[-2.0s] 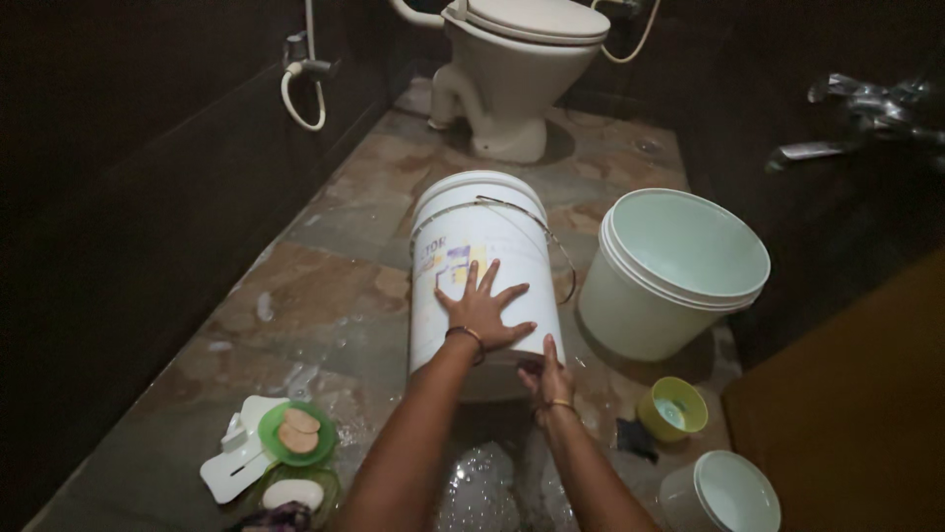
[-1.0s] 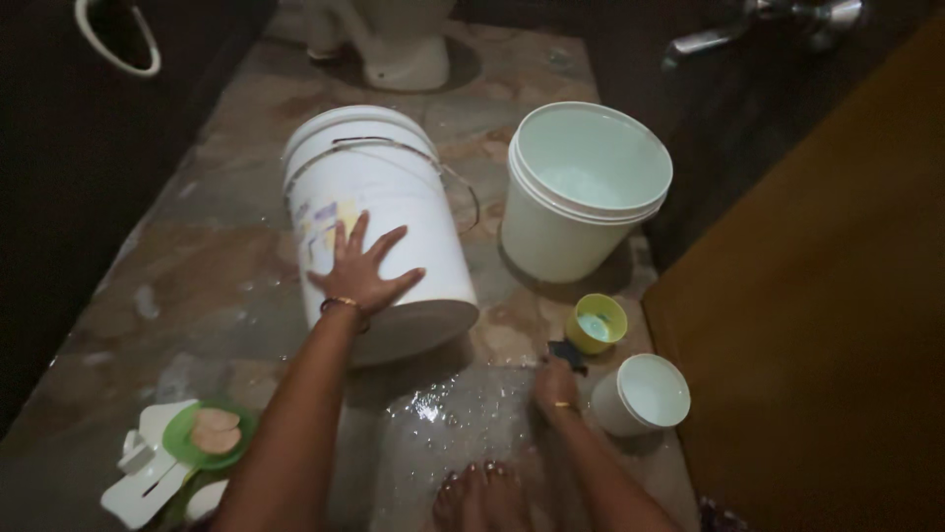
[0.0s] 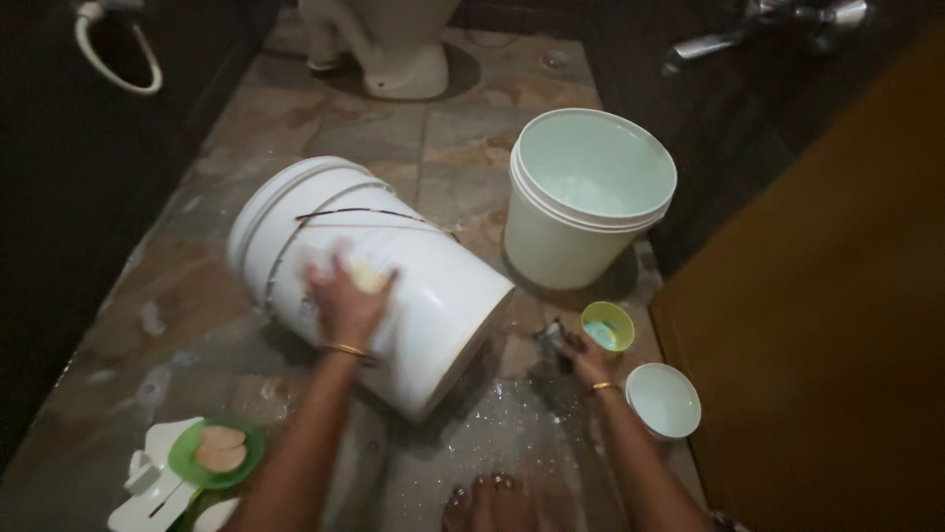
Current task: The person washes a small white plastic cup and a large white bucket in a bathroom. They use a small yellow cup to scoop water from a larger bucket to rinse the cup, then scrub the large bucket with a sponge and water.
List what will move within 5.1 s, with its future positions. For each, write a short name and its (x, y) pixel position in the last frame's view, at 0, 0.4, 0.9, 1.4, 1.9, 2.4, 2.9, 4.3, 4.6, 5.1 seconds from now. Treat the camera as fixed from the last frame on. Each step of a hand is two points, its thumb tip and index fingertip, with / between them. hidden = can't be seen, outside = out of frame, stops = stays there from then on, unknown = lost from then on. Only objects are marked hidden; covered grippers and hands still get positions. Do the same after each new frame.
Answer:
large white bucket with printed label and wire handle: (369, 287) (357, 287) (412, 291) (444, 306) stops
small yellow cup: (605, 330) (596, 327) (604, 326) (611, 332) (606, 342) (424, 252) (597, 274) (582, 331) stops
dark scrub pad: (552, 344) hidden hidden hidden hidden hidden hidden (407, 266) (485, 276) (395, 276)
left hand: (394, 279)/(332, 249) (258, 251)/(218, 259) (316, 258)/(298, 266) (354, 243)/(323, 262) (335, 229)/(307, 245) (339, 220)/(312, 235) (338, 224)/(312, 239) (336, 242)/(309, 259) (336, 245)/(313, 254) (337, 241)/(312, 245)
right hand: (563, 341)/(569, 328) (608, 318)/(617, 315) (572, 358)/(586, 347) (579, 362)/(589, 358) (628, 373)/(619, 361) (481, 254)/(451, 233) (612, 293)/(606, 265) (397, 319)/(423, 271) (470, 312)/(492, 278) (396, 323)/(388, 280)

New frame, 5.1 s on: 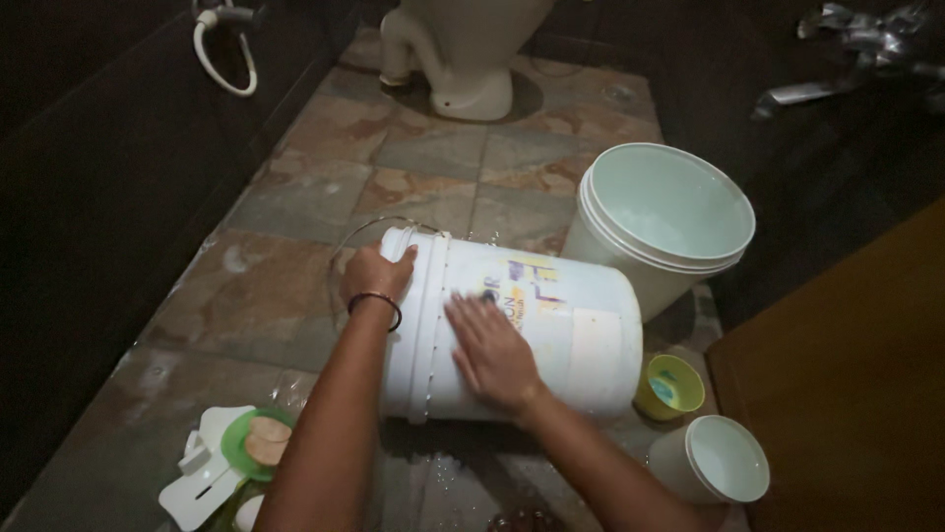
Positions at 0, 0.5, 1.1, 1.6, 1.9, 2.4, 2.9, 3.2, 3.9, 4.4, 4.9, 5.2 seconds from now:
large white bucket with printed label and wire handle: (508, 328) (509, 332) (504, 331) (502, 336) (495, 334) (500, 332) (499, 334) (508, 352) (493, 354) (500, 346) stops
dark scrub pad: (484, 301) hidden hidden (585, 346) (593, 344) (606, 340) (619, 337) hidden hidden hidden (467, 331) hidden
left hand: (415, 255)/(389, 256) (416, 255)/(388, 261) (417, 255)/(390, 260) (414, 259)/(385, 263) (412, 258)/(386, 270) (415, 258)/(382, 266) (413, 258)/(377, 268) (412, 291)/(379, 285) (397, 302)/(368, 306) (406, 284)/(368, 299) (400, 294)/(368, 311) (403, 303)/(375, 313)
right hand: (466, 345)/(464, 301) (489, 265)/(500, 256) (565, 274)/(571, 266) (555, 387)/(557, 341) (588, 274)/(591, 261) (617, 337)/(625, 299) (584, 363)/(599, 319) (540, 284)/(551, 282) (564, 308)/(582, 285) (557, 330)/(563, 295) (435, 375)/(438, 324) (445, 293)/(450, 266)

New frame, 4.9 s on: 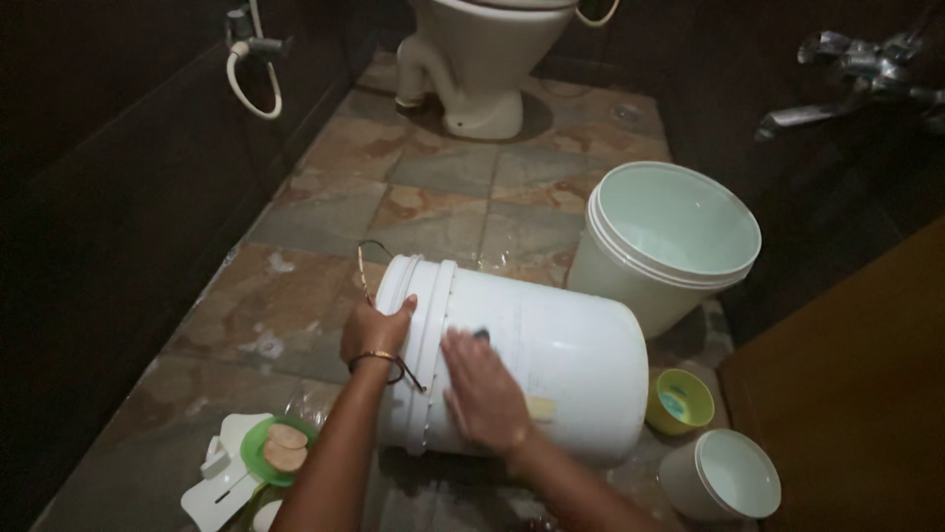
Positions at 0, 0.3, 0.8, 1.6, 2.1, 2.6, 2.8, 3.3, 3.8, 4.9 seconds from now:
large white bucket with printed label and wire handle: (511, 362) (513, 361) (507, 358) (499, 354) (471, 328) (450, 329) (457, 333) (466, 339) (473, 345) (473, 337)
dark scrub pad: (478, 338) hidden hidden (643, 327) (554, 293) hidden hidden hidden (615, 385) (444, 340)
left hand: (414, 302)/(382, 317) (416, 310)/(389, 319) (418, 303)/(392, 312) (417, 307)/(393, 310) (384, 326)/(360, 329) (315, 353)/(324, 365) (342, 321)/(313, 337) (379, 275)/(342, 298) (382, 269)/(348, 287) (380, 267)/(349, 278)
right hand: (446, 382)/(450, 331) (458, 302)/(463, 275) (589, 350)/(602, 314) (604, 356)/(618, 314) (529, 321)/(537, 283) (568, 334)/(581, 298) (571, 347)/(585, 308) (567, 319)/(573, 290) (570, 409)/(587, 363) (429, 386)/(425, 339)

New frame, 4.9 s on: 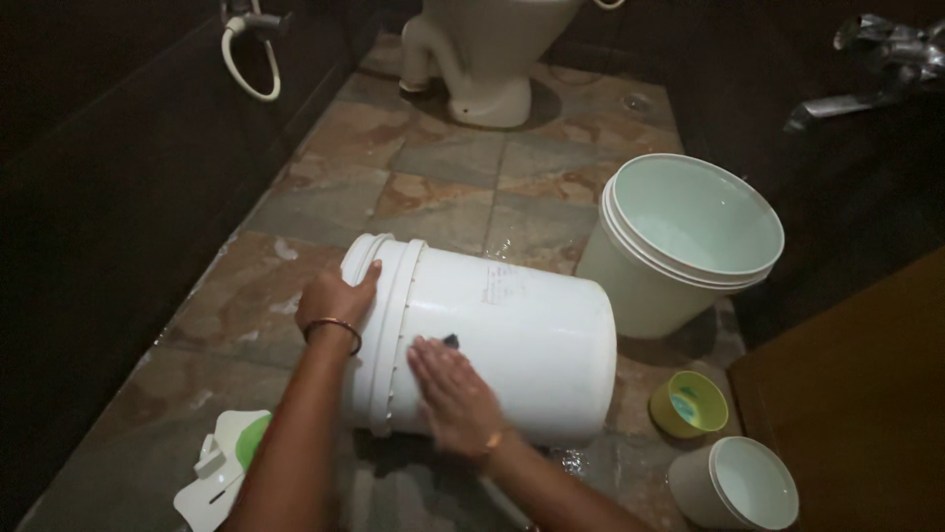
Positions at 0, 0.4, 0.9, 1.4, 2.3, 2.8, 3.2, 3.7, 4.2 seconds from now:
large white bucket with printed label and wire handle: (477, 340) (482, 344) (480, 341) (469, 378) (483, 341) (484, 358) (486, 361) (496, 368) (479, 370)
dark scrub pad: (447, 344) (488, 333) (538, 319) (442, 363) (467, 361) (461, 349) (457, 338) (470, 332) hidden
left hand: (380, 267)/(348, 278) (379, 273)/(348, 287) (378, 277)/(344, 291) (380, 313)/(334, 323) (395, 253)/(354, 273) (376, 286)/(342, 310) (377, 300)/(351, 331) (384, 313)/(353, 345) (375, 325)/(342, 348)
right hand: (431, 393)/(428, 343) (506, 275)/(511, 280) (512, 365)/(511, 320) (427, 425)/(421, 372) (462, 408)/(446, 361) (452, 289)/(455, 280) (426, 394)/(425, 341) (435, 378)/(446, 325) (584, 333)/(593, 322)

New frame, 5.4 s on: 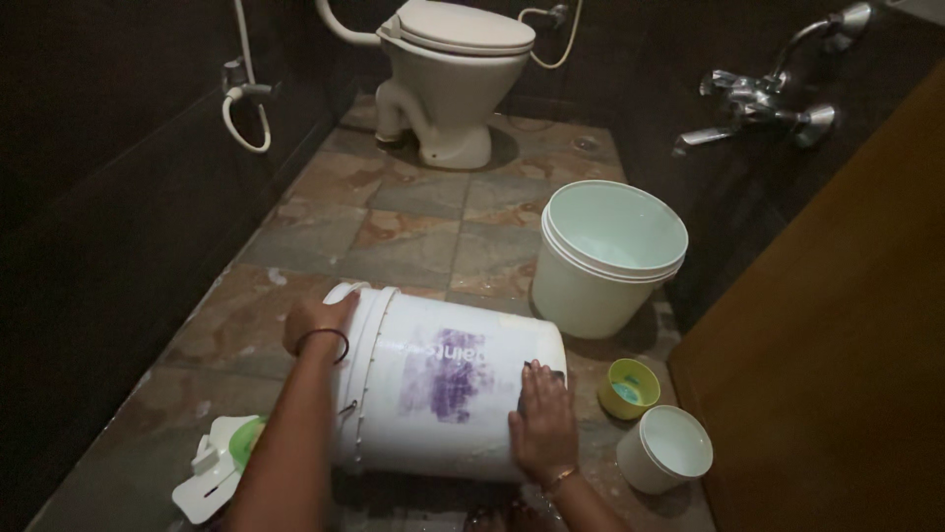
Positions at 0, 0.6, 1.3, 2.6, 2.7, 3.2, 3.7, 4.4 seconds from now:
large white bucket with printed label and wire handle: (446, 384) (446, 343) (449, 350) (446, 346) (448, 345) (441, 350) (440, 355) (444, 363)
dark scrub pad: (545, 378) (451, 309) hidden (540, 313) (540, 320) (537, 359) hidden hidden
left hand: (359, 298)/(323, 315) (365, 304)/(334, 333) (364, 285)/(338, 292) (363, 304)/(338, 317) (362, 303)/(339, 317) (357, 310)/(332, 322) (357, 314)/(333, 327) (360, 333)/(338, 339)
right hand: (516, 408)/(533, 366) (422, 344)/(435, 305) (450, 300)/(455, 296) (522, 325)/(538, 295) (493, 312)/(507, 292) (513, 400)/(515, 352) (536, 307)/(542, 298) (449, 318)/(456, 309)

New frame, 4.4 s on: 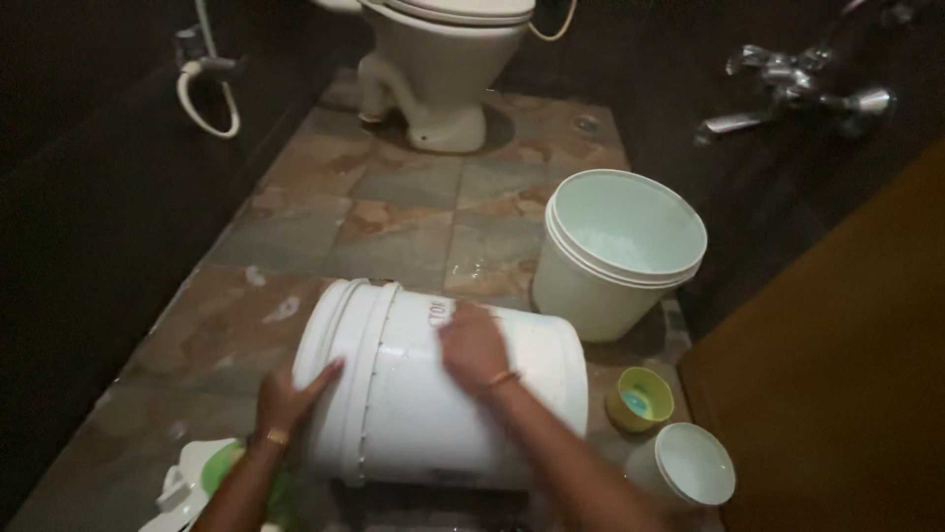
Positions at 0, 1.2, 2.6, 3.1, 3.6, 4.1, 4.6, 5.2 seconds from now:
large white bucket with printed label and wire handle: (440, 387) (440, 386) (438, 379) (443, 390) (446, 382) (441, 387) (491, 373) (480, 361)
dark scrub pad: hidden (514, 374) (471, 389) (448, 371) (424, 351) (462, 328) (513, 298) (471, 413)
left hand: (344, 361)/(319, 366) (346, 315)/(313, 327) (335, 335)/(304, 356) (337, 347)/(303, 374) (336, 355)/(308, 374) (332, 376)/(309, 389) (354, 442)/(375, 419) (386, 458)/(408, 462)
right hand: (444, 340)/(452, 328) (486, 424)/(490, 371) (452, 444)/(446, 395) (539, 322)/(542, 325) (398, 406)/(404, 350) (572, 368)/(573, 370) (531, 331)/(516, 281) (497, 426)/(463, 389)

